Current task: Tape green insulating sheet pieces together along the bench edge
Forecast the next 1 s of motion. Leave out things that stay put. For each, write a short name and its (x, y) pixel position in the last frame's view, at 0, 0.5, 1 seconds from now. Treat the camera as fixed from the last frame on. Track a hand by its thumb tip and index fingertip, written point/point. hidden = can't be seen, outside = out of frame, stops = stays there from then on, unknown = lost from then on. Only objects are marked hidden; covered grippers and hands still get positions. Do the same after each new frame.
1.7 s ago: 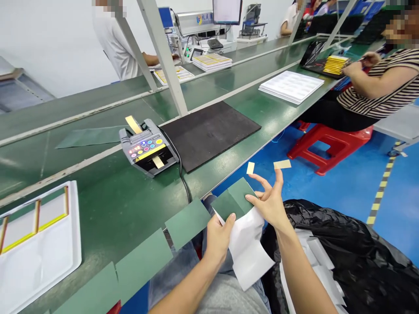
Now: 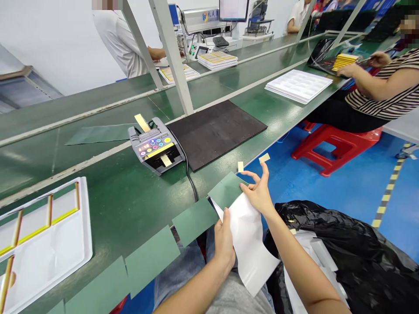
white backing paper: (249, 242) (245, 236) (319, 260)
yellow tape strip: (240, 166) (243, 159) (337, 205)
yellow tape strip: (264, 158) (274, 149) (398, 208)
left hand: (228, 209)/(234, 208) (229, 203)/(234, 204) (290, 277)/(295, 285)
right hand: (241, 184)/(260, 162) (245, 180)/(265, 155) (330, 226)/(368, 209)

